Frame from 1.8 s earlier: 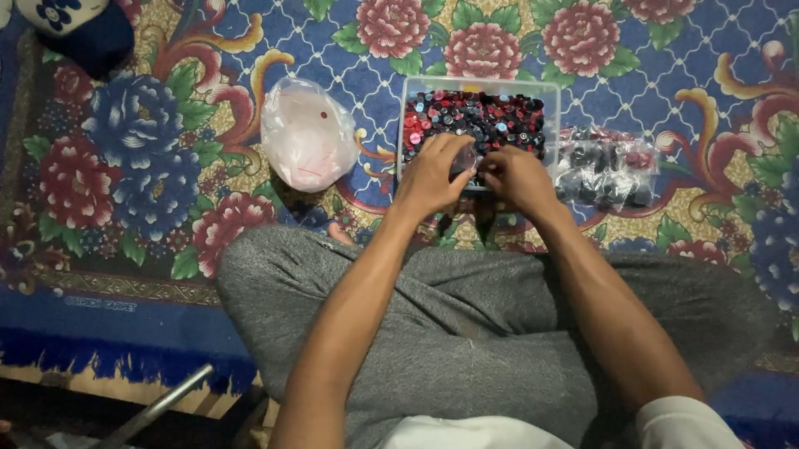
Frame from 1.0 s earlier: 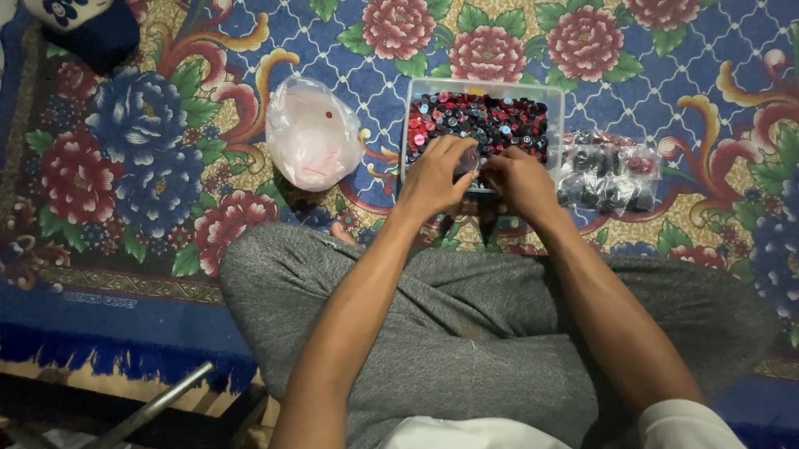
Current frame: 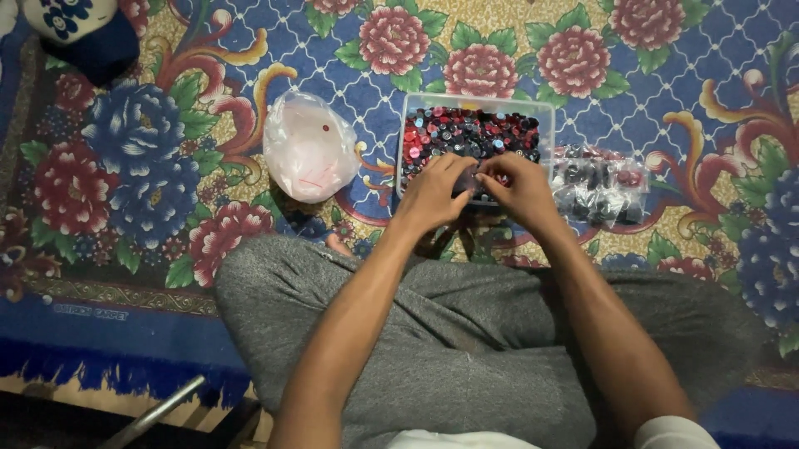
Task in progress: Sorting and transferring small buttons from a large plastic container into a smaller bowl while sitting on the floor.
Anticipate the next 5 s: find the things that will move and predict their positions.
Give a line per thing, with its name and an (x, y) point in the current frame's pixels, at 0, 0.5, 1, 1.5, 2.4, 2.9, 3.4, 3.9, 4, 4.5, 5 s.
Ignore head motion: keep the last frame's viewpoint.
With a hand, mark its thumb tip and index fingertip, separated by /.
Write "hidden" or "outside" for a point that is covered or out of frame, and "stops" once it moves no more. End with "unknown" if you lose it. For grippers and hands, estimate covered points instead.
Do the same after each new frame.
small clear zip bag of dark buttons: (468, 181) (470, 178) (524, 152) (603, 168) (562, 183) hidden hidden hidden hidden hidden hidden
small clear zip bag: hidden hidden hidden hidden hidden (321, 113) (459, 152) (466, 157) (465, 158) (477, 178) (473, 185)
left hand: (470, 196)/(475, 162) (469, 199)/(476, 157) (465, 187)/(467, 150) (352, 150)/(350, 151) (326, 156)/(332, 148) (329, 120)/(325, 94) (443, 145)/(440, 138) (445, 151)/(444, 146) (446, 153)/(434, 134) (483, 190)/(483, 169) (467, 181)/(466, 179)
right hand: (479, 182)/(480, 174) (476, 183)/(475, 177) (542, 157)/(548, 138) (627, 158)/(612, 157) (556, 188)/(553, 177) (579, 157)/(571, 146) (479, 171)/(479, 164) (489, 163)/(491, 164) (487, 164)/(490, 166) (481, 173)/(484, 176) (476, 191)/(486, 191)

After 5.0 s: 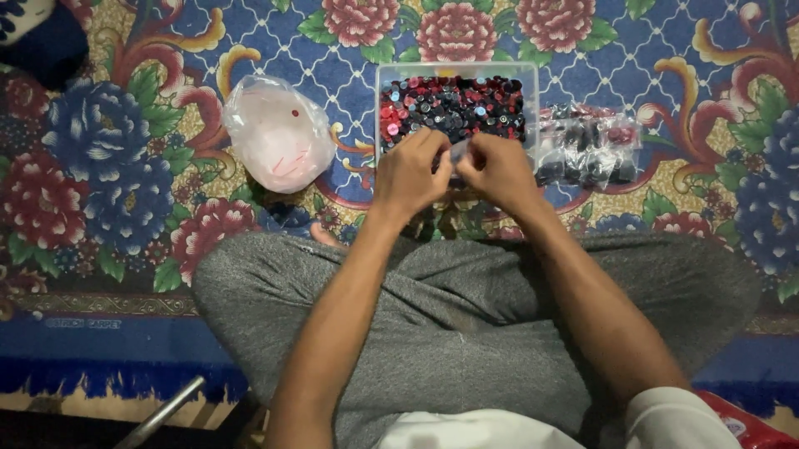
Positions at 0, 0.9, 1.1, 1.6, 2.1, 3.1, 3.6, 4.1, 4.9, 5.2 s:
small clear zip bag: (456, 160) (456, 161) (454, 162) (460, 165) (463, 172) (447, 156) (444, 152) (433, 145) (445, 141) (449, 140)
left hand: (448, 156)/(447, 154) (462, 184)/(467, 136) (460, 182)/(462, 138) (459, 183)/(471, 143) (467, 186)/(482, 145) (458, 175)/(458, 130) (456, 174)/(453, 128) (450, 161)/(439, 120) (453, 160)/(450, 118) (463, 159)/(455, 119)
right hand: (460, 166)/(470, 164) (460, 158)/(464, 149) (460, 161)/(463, 151) (460, 172)/(460, 156) (471, 173)/(457, 163) (551, 150)/(549, 126) (568, 146)/(570, 150) (569, 160)/(584, 165) (487, 145)/(487, 132) (489, 135)/(490, 127)

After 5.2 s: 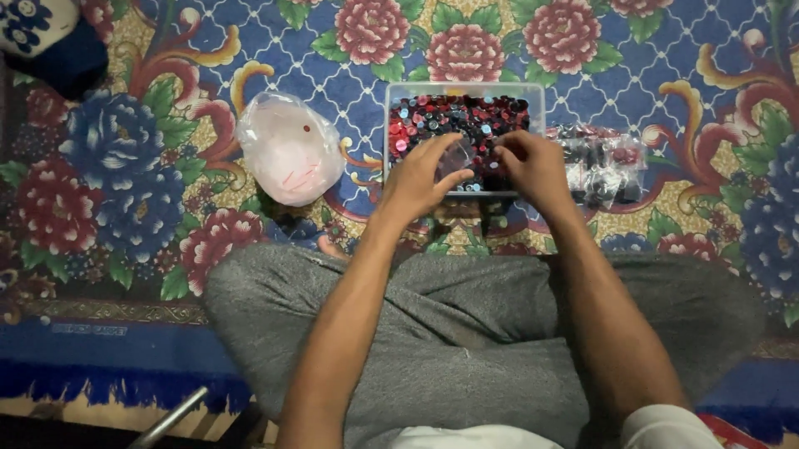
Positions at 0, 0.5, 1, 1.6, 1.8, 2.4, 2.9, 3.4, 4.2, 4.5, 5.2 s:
small clear zip bag: (456, 158) (471, 156) (463, 164) (456, 163) (458, 170) (458, 166) (431, 132) (450, 153) (443, 147) (444, 150) (453, 160)
left hand: (469, 177)/(462, 138) (471, 171)/(476, 134) (473, 183)/(475, 130) (466, 183)/(475, 141) (469, 189)/(477, 149) (464, 186)/(472, 146) (451, 140)/(438, 113) (460, 171)/(459, 131) (459, 162)/(449, 123) (457, 167)/(450, 126) (454, 180)/(461, 141)
right hand: (495, 153)/(495, 145) (484, 156)/(483, 146) (476, 169)/(463, 150) (470, 175)/(457, 168) (486, 187)/(473, 186) (480, 172)/(452, 169) (480, 169)/(475, 156) (488, 162)/(481, 154) (475, 175)/(467, 164) (477, 175)/(472, 168) (468, 167)/(466, 161)

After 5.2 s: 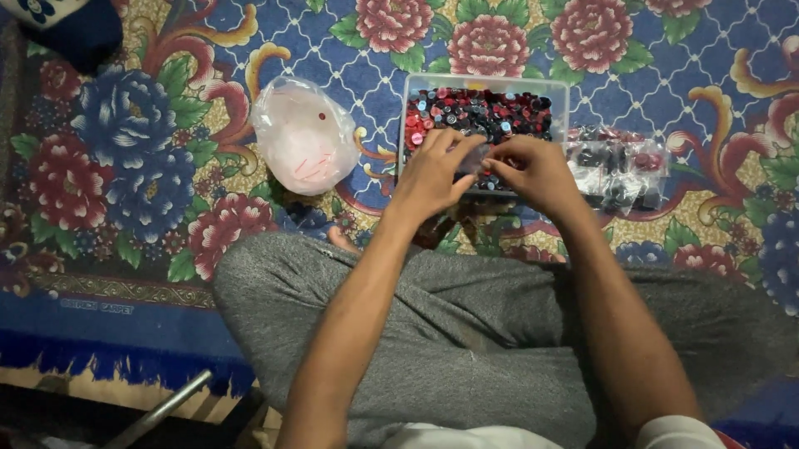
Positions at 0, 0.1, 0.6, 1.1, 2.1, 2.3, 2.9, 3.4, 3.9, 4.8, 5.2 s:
small clear zip bag: (472, 158) (473, 160) (459, 144) (466, 148) (472, 141) (470, 142) (477, 159) (472, 150) (468, 149) stops
left hand: (472, 179)/(482, 140) (473, 179)/(482, 139) (479, 158)/(467, 118) (478, 165)/(474, 126) (484, 162)/(479, 119) (481, 163)/(476, 118) (479, 180)/(486, 138) (481, 168)/(481, 125) (477, 170)/(474, 127) stops
right hand: (488, 167)/(486, 160) (489, 163)/(487, 157) (485, 184)/(479, 168) (497, 160)/(499, 154) (513, 182)/(508, 173) (510, 181)/(507, 175) (493, 168)/(493, 157) (502, 169)/(498, 158) (489, 179)/(489, 169) (498, 169)/(497, 158) (497, 174)/(499, 167)

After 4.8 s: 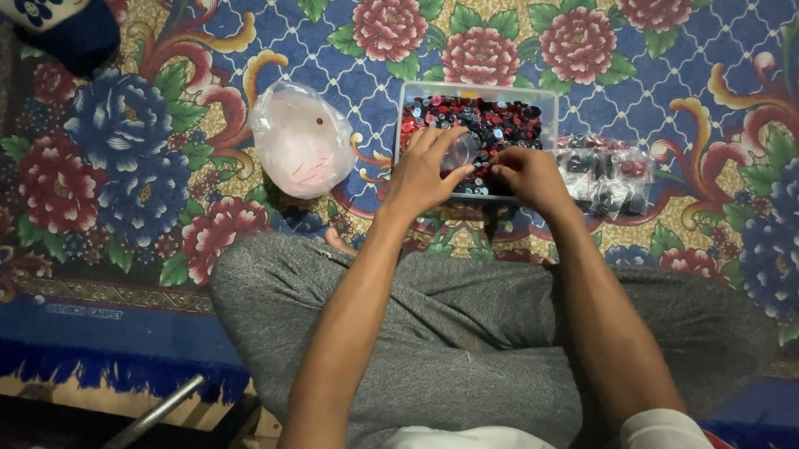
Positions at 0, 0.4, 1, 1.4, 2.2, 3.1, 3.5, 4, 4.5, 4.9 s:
right hand: (492, 173)/(490, 163) (491, 178)/(493, 171) (483, 163)/(481, 151) (491, 174)/(494, 165) (483, 165)/(481, 151) (486, 169)/(482, 162) (485, 153)/(485, 146) (480, 158)/(478, 154) (493, 158)/(488, 147) (481, 173)/(482, 162)

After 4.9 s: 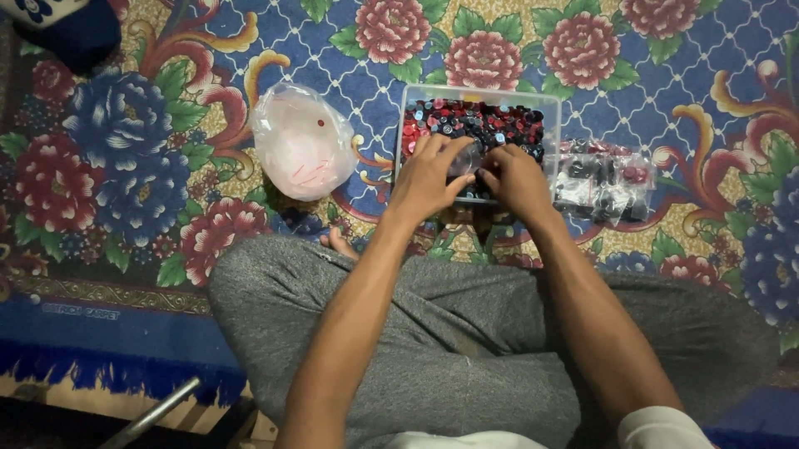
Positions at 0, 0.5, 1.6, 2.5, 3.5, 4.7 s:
right hand: (482, 178)/(484, 167) (476, 168)/(473, 162) (490, 162)/(491, 158) (500, 156)/(499, 149) (499, 172)/(494, 165) (504, 177)/(499, 163)

